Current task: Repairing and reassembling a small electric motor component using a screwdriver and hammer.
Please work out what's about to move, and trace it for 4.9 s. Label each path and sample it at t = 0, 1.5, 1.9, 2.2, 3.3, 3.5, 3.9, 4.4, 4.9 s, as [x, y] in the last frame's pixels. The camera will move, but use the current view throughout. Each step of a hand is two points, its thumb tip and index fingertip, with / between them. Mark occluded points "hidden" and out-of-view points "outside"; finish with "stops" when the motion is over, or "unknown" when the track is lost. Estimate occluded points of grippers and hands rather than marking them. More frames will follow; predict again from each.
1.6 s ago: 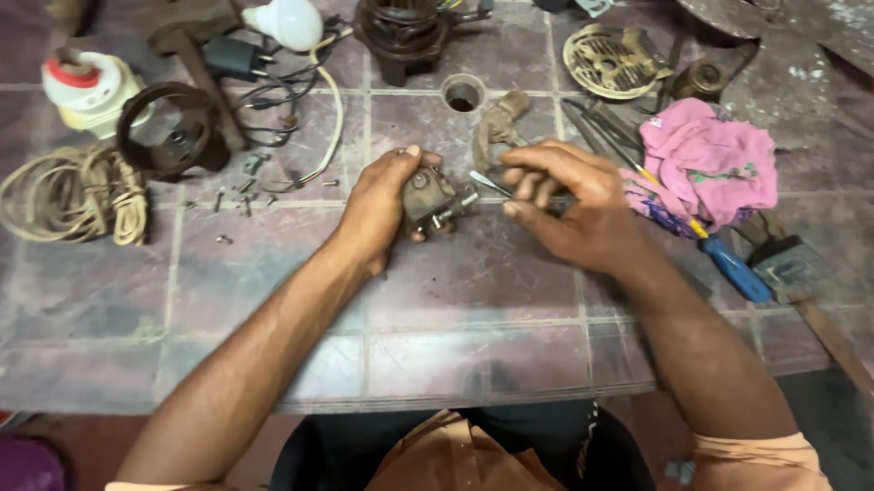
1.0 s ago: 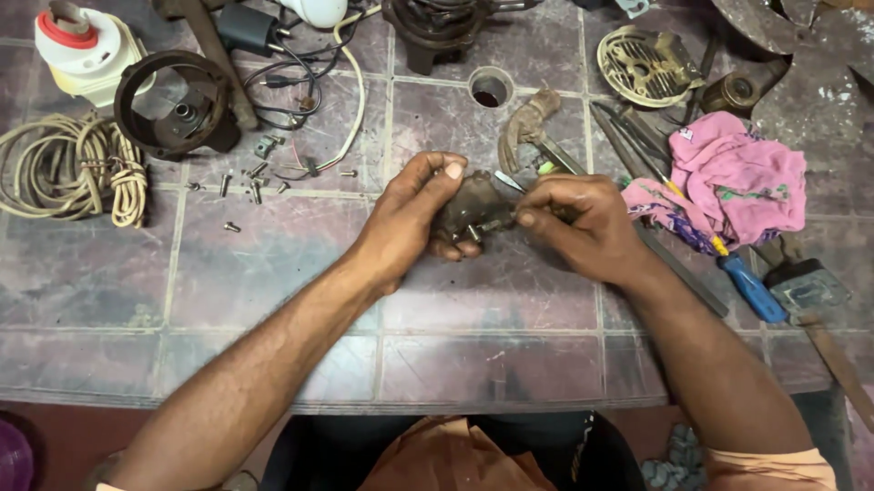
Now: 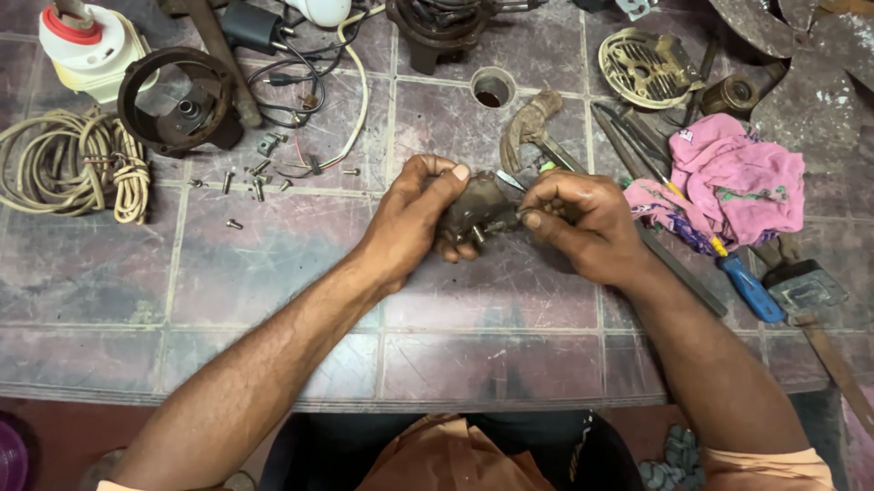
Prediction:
small metal gearbox housing: [477, 207] [478, 209] [478, 211] [478, 212] [492, 191] [493, 202] [491, 204] [501, 200] [506, 206]
left hand: [458, 171]/[456, 179] [459, 167]/[454, 184] [459, 171]/[457, 182] [460, 169]/[456, 182] [480, 203]/[471, 166] [501, 241]/[470, 168] [511, 248]/[464, 164] [486, 218]/[478, 179] [485, 210]/[489, 189]
right hand: [523, 218]/[527, 217] [519, 220]/[520, 219] [520, 225]/[519, 219] [520, 229]/[520, 219] [521, 222]/[534, 185] [527, 219]/[534, 197] [531, 218]/[533, 198] [541, 214]/[553, 166] [538, 230]/[526, 173]

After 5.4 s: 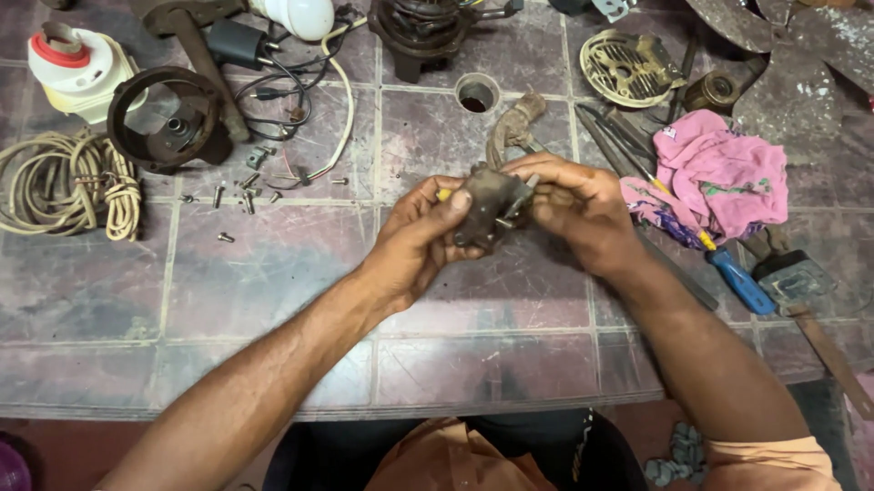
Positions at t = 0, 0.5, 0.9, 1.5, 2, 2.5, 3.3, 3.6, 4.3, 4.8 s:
small metal gearbox housing: [490, 207] [482, 222] [448, 209] [410, 175] [407, 165] [419, 171] [421, 168] [420, 162] [418, 171] [424, 174]
claw hammer: [523, 138] [523, 138] [523, 138] [530, 146] [583, 142] [504, 210] [511, 213] [571, 238] [590, 146] [599, 183]
small yellow cap: [444, 195] [449, 201] hidden hidden hidden hidden hidden hidden [381, 152] [437, 168]
left hand: [462, 201]/[470, 193] [455, 205]/[477, 195] [421, 191]/[470, 195] [372, 158]/[440, 151] [366, 137]/[421, 152] [390, 139]/[447, 160] [386, 135]/[445, 145] [378, 132]/[432, 142] [433, 179]/[368, 87] [436, 200]/[411, 137]
right hand: [534, 210]/[513, 176] [530, 222]/[528, 217] [560, 184]/[547, 176] [560, 196]/[573, 167] [579, 172]/[590, 153] [555, 222]/[544, 216] [547, 216]/[544, 210] [550, 239]/[555, 219] [601, 169]/[618, 153] [595, 207]/[610, 187]

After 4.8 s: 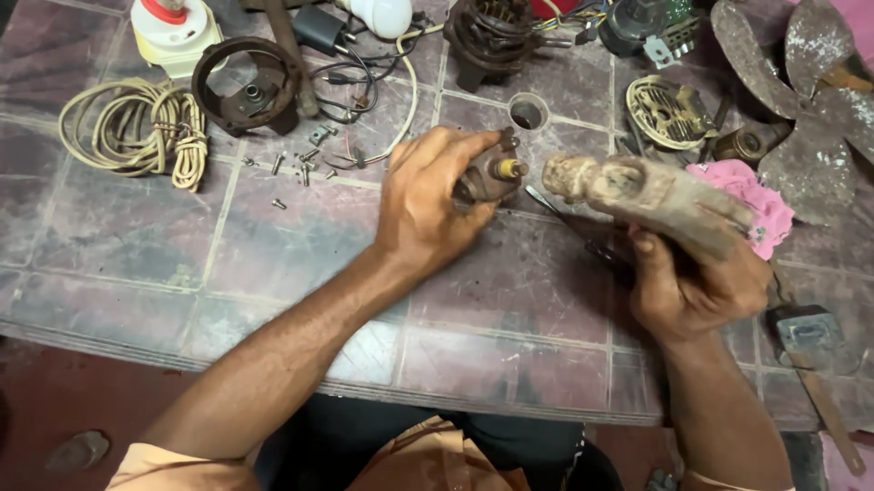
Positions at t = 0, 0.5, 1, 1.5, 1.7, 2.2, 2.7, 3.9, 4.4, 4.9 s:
small metal gearbox housing: [493, 172] [490, 172] [487, 176] [487, 177] [494, 167] [518, 187] [493, 161] [513, 187] stops
claw hammer: [653, 202] [649, 196] [591, 188] [584, 194] [620, 166] [623, 157] [625, 156] [597, 156] stops
small yellow cap: [507, 168] [508, 169] [502, 174] [504, 169] [508, 159] [509, 156] [462, 135] [485, 158] [484, 156] [493, 151]
left hand: [495, 198]/[493, 135] [489, 202]/[490, 135] [489, 205]/[494, 138] [489, 209]/[493, 142] [493, 199]/[492, 133] [524, 222]/[513, 154] [470, 149]/[473, 131] [513, 200]/[488, 149] [511, 197]/[485, 144] [518, 201]/[492, 139]
right hand: [644, 224]/[660, 207] [640, 226]/[653, 203] [616, 218]/[632, 206] [617, 216]/[638, 201] [634, 193]/[652, 178] [626, 172]/[642, 159] [630, 173]/[646, 159] [530, 218]/[520, 244] [524, 226]/[527, 222] [530, 222]/[519, 242]

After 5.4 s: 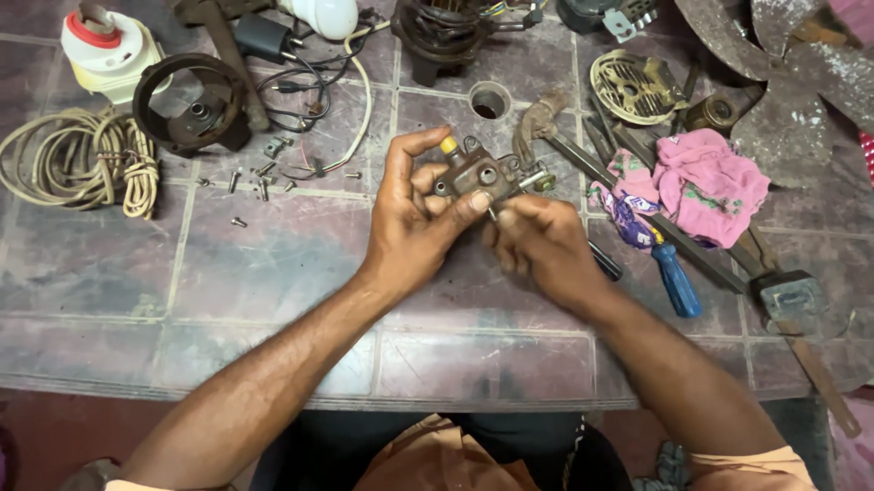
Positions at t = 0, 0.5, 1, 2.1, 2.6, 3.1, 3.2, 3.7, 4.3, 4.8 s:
small metal gearbox housing: [478, 176] [482, 179] [487, 179] [485, 178] [481, 174] [480, 177] [485, 182] [507, 205] [511, 222] [514, 219]
small yellow cap: [448, 145] [452, 145] [457, 144] [450, 142] [449, 137] [448, 140] [453, 146] [481, 171] [498, 191] [505, 193]
left hand: [479, 198]/[446, 134] [482, 200]/[450, 131] [487, 206]/[455, 132] [486, 212]/[447, 128] [479, 203]/[445, 127] [478, 205]/[444, 130] [482, 211]/[448, 131] [503, 252]/[474, 154] [516, 274]/[472, 149] [519, 275]/[476, 144]
right hand: [500, 215]/[492, 236] [504, 214]/[494, 234] [499, 220]/[497, 237] [495, 216]/[501, 214] [512, 210]/[490, 230] [498, 219]/[502, 219] [504, 221]/[496, 231] [513, 244]/[504, 233] [513, 268]/[505, 238] [526, 245]/[507, 219]

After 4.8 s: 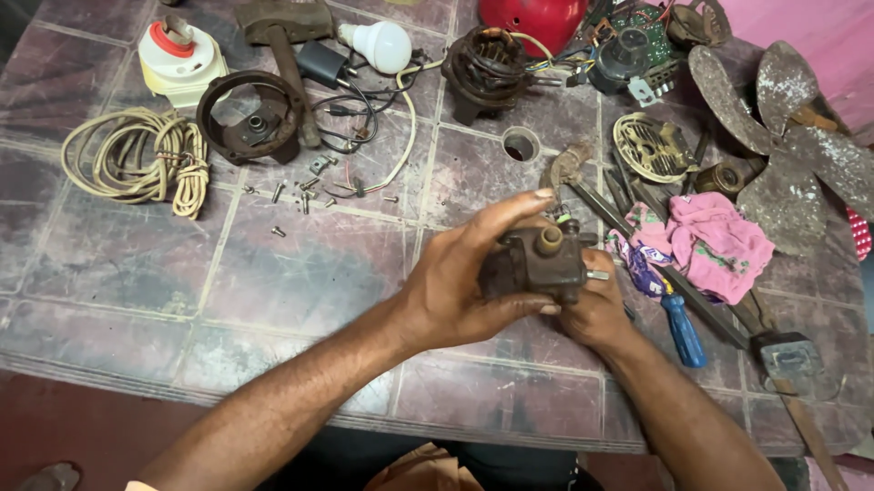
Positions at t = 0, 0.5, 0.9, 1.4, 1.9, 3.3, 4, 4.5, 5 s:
small metal gearbox housing: [545, 262] [547, 262] [540, 253] [526, 226] [517, 225] [519, 221] [504, 230] stops
small yellow cap: [550, 239] [550, 239] [536, 222] [506, 189] [497, 190] [498, 186] hidden hidden hidden
left hand: [552, 313]/[533, 194] [553, 317]/[543, 201] [549, 298]/[528, 182] [524, 256]/[495, 157] [514, 245]/[490, 171] [515, 242]/[503, 173] [477, 209]/[488, 192] [480, 210]/[488, 196] [475, 208]/[488, 211]
right hand: [548, 287]/[530, 262] [526, 290]/[535, 256] [526, 286]/[529, 258] [527, 268]/[528, 259] [521, 261]/[520, 254] [523, 258]/[513, 275] [521, 252]/[541, 244] [519, 251]/[552, 230] [520, 260]/[548, 234]

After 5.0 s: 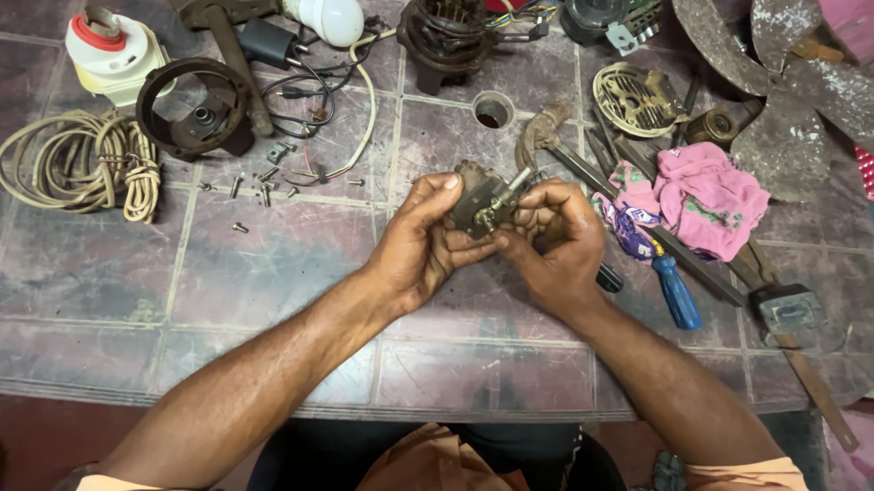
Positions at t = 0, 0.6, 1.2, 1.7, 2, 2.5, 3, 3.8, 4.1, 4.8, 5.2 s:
small metal gearbox housing: [482, 200] [484, 200] [510, 239] [499, 237] [508, 242] [505, 234] [510, 223] [494, 238] [500, 223] [505, 219] [508, 234]
small yellow cap: hidden hidden [494, 210] [497, 210] [509, 227] [467, 180] [326, 148] [341, 167] stops
small metal spring: hidden hidden hidden hidden hidden hidden hidden hidden [450, 179] [336, 156] [336, 156]
left hand: [447, 180]/[464, 182] [454, 181]/[468, 182] [513, 276]/[490, 196] [501, 269]/[497, 182] [500, 245]/[510, 209] [466, 197]/[466, 175] [324, 147]/[323, 126] [485, 236]/[479, 209] [447, 180]/[440, 162] [468, 233]/[455, 155] [482, 278]/[505, 196]
right hand: [500, 231]/[528, 202] [492, 225]/[535, 161] [496, 267]/[526, 186] [492, 279]/[514, 181] [485, 274]/[515, 197] [485, 266]/[519, 196] [490, 258]/[525, 186] [471, 267]/[500, 196] [477, 252]/[512, 187] [486, 254]/[522, 177] [506, 272]/[519, 187]

